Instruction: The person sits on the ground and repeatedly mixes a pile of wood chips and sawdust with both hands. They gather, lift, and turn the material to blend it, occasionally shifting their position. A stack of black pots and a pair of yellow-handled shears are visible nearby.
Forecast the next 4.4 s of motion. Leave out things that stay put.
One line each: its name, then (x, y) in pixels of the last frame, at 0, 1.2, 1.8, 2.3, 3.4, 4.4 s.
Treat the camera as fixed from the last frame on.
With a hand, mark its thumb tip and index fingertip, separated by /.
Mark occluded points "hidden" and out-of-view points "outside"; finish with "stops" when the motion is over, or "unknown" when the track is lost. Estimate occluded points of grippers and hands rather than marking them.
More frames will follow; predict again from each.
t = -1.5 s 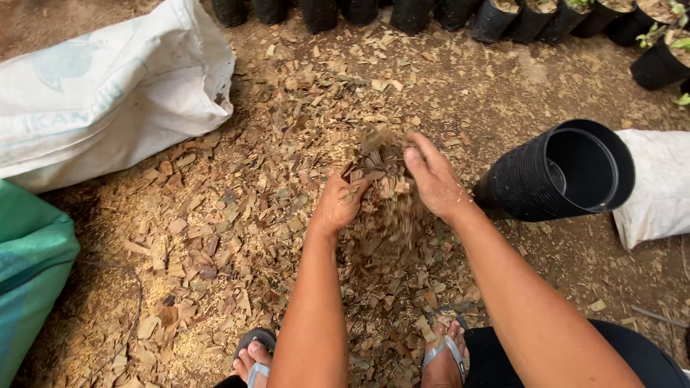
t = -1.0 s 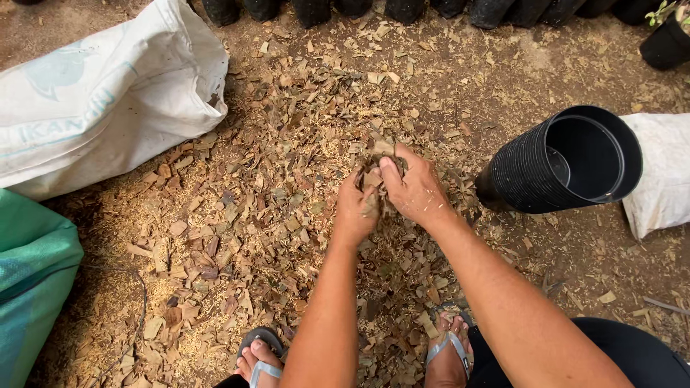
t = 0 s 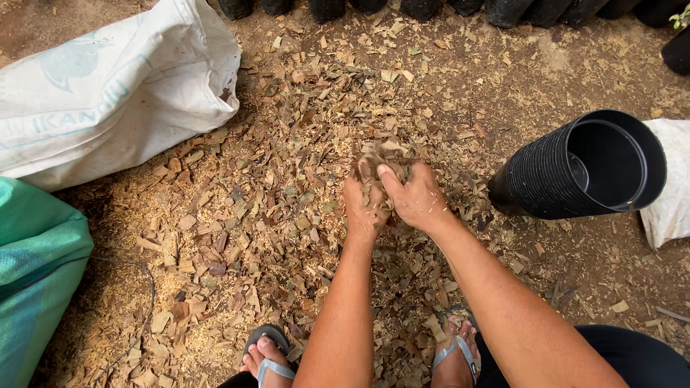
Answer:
pile of wood chips and sawdust: (383, 172) (382, 187) (378, 183) (371, 170) (332, 233) (341, 222)
left hand: (381, 165)/(388, 172) (341, 163)/(363, 179) (362, 158)/(370, 179) (366, 169)/(373, 172) (259, 229)/(236, 226) (307, 262)/(310, 263)
right hand: (382, 174)/(390, 179) (393, 169)/(397, 152) (379, 182)/(378, 166) (390, 158)/(390, 154) (427, 181)/(427, 179) (367, 281)/(378, 272)

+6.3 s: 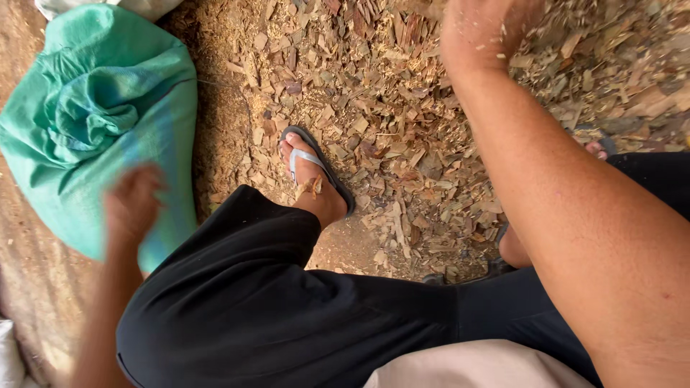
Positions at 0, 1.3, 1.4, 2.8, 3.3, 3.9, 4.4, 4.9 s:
pile of wood chips and sawdust: (394, 75) outside outside outside outside outside outside outside
left hand: (150, 158)/(154, 150) outside outside outside outside outside outside outside

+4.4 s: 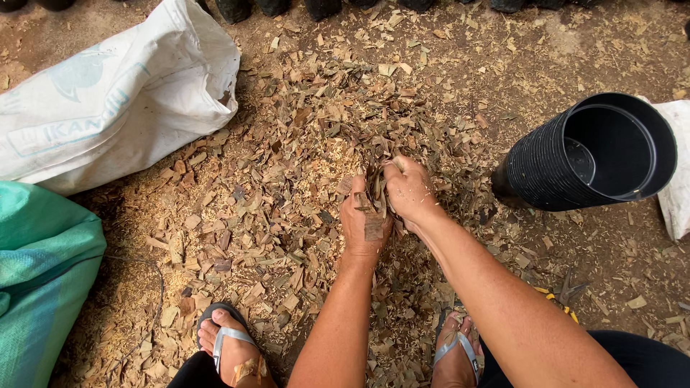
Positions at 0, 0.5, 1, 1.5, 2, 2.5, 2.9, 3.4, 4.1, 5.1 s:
pile of wood chips and sawdust: (369, 172) (353, 166) (378, 178) (367, 163) (365, 201) (361, 199) (357, 186) (371, 180) (358, 168) (350, 177)
left hand: (378, 187)/(371, 184) (359, 176)/(356, 167) (364, 175)/(370, 187) (355, 169)/(372, 201) (292, 196)/(303, 194) (369, 250)/(334, 258) (356, 213)/(327, 220) (370, 212)/(372, 210) (337, 192)/(350, 192) (333, 175)/(357, 173)
right hand: (391, 167)/(383, 174) (381, 163)/(387, 151) (390, 164)/(385, 170) (367, 178)/(369, 172) (439, 189)/(453, 180) (386, 245)/(392, 249) (387, 190)/(386, 214) (378, 180)/(386, 162) (357, 199)/(378, 160) (356, 191)/(364, 166)

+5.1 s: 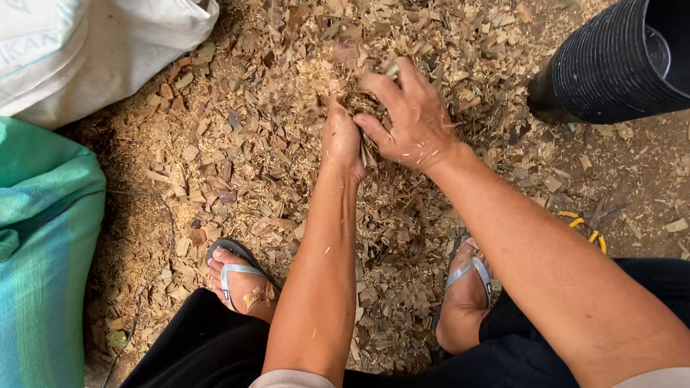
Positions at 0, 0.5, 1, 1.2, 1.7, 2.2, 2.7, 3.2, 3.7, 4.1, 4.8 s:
pile of wood chips and sawdust: (350, 97) (365, 112) (379, 119) (384, 108) (375, 89) (361, 86) (371, 82) (388, 102) (380, 114) (379, 111) (368, 77)
left hand: (330, 96)/(360, 92) (285, 109)/(257, 115) (335, 176)/(343, 183) (355, 155)/(328, 155) (367, 115)/(373, 133) (385, 146)/(390, 144) (378, 149)/(377, 167) (372, 136)/(346, 124) (377, 187)/(347, 196) (402, 176)/(377, 190) (368, 140)/(362, 133)
right hand: (357, 114)/(367, 82) (478, 76)/(482, 67) (427, 161)/(442, 158) (407, 157)/(425, 147) (391, 125)/(400, 118) (383, 115)/(376, 105) (381, 130)/(386, 105) (438, 109)/(430, 108) (408, 184)/(414, 195) (424, 158)/(420, 175) (383, 125)/(398, 92)

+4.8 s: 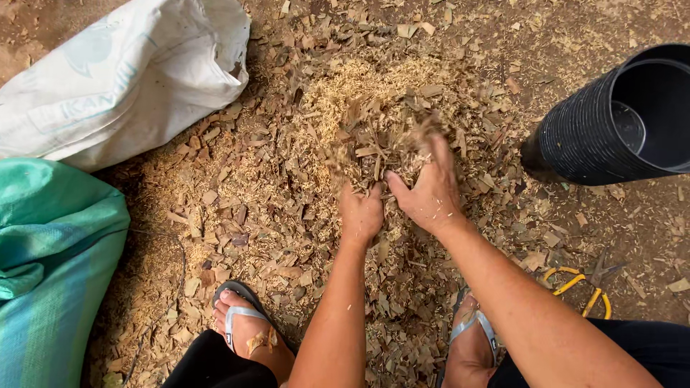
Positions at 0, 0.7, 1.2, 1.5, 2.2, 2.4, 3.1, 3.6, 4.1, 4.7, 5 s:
pile of wood chips and sawdust: (379, 135) (366, 147) (386, 183) (380, 185) (390, 137) (371, 151) (396, 169) (392, 149) (386, 153) (378, 150) (377, 164)
left hand: (378, 187)/(374, 181) (384, 189)/(371, 179) (338, 199)/(295, 193) (367, 252)/(345, 240) (334, 148)/(302, 133) (305, 186)/(300, 188) (360, 195)/(377, 201) (287, 171)/(282, 162) (368, 215)/(372, 217) (383, 196)/(377, 188) (384, 198)/(367, 195)
right hand: (392, 175)/(405, 148) (433, 144)/(433, 141) (485, 184)/(498, 180) (425, 247)/(446, 256) (462, 124)/(468, 109) (482, 163)/(500, 160) (439, 192)/(443, 196) (505, 164)/(508, 154) (430, 200)/(439, 204) (418, 176)/(402, 172) (401, 181)/(405, 151)

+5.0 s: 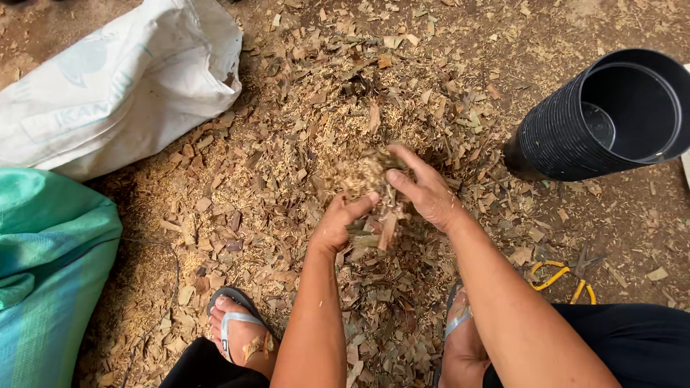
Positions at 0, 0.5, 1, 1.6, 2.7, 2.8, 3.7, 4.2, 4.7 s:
pile of wood chips and sawdust: (367, 162) (375, 152) (370, 161) (374, 166) (386, 158) stops
stack of black plastic pots: (590, 122) (590, 122) (590, 122) (590, 122) (596, 123) (607, 125) (599, 127) (612, 165) (620, 133)
single black plastic pot: (635, 107) (635, 107) (635, 107) (635, 107) (622, 104) (633, 108) (627, 100) (667, 97) outside
left hand: (375, 195)/(359, 195) (385, 212)/(370, 181) (346, 172)/(348, 187) (323, 176)/(326, 186) (324, 189)/(323, 183) (330, 188)/(327, 179) (557, 128)/(537, 107) (579, 112)/(573, 62) (364, 19)/outside
right hand: (390, 177)/(394, 150) (391, 174)/(391, 166) (389, 179)/(392, 160) (430, 170)/(424, 187) (620, 147)/(613, 152) (623, 149)/(616, 154) (633, 131)/(657, 135) (681, 108)/(685, 103) (563, 193)/(574, 169)

